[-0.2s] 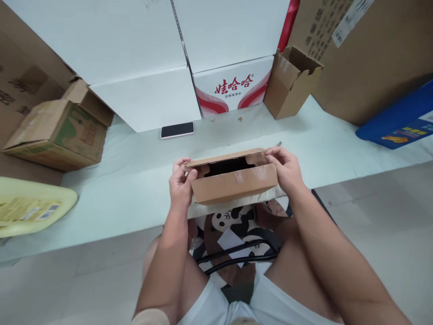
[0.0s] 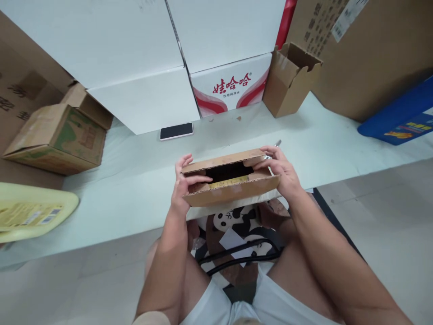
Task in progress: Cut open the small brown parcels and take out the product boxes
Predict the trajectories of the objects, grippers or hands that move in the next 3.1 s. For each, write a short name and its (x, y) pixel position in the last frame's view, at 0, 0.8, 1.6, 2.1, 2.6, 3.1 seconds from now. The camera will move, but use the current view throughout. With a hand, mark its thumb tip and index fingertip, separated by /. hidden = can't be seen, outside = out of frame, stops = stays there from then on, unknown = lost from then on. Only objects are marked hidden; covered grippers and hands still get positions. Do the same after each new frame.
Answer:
small brown cardboard parcel: (230, 179) (259, 175) (314, 188) (271, 187) (169, 166) (125, 201)
yellow snack box: (229, 182) (229, 182) (228, 179) (217, 155) (110, 102) (182, 157)
left hand: (180, 176)/(202, 181) (223, 182)/(226, 187) (243, 187)/(253, 170) (222, 159)/(225, 131) (92, 108)/(25, 64) (166, 158)/(143, 106)
right hand: (270, 162)/(255, 169) (279, 180)/(261, 170) (283, 171)/(262, 163) (259, 175)/(251, 154) (201, 180)/(203, 162) (214, 168)/(216, 141)

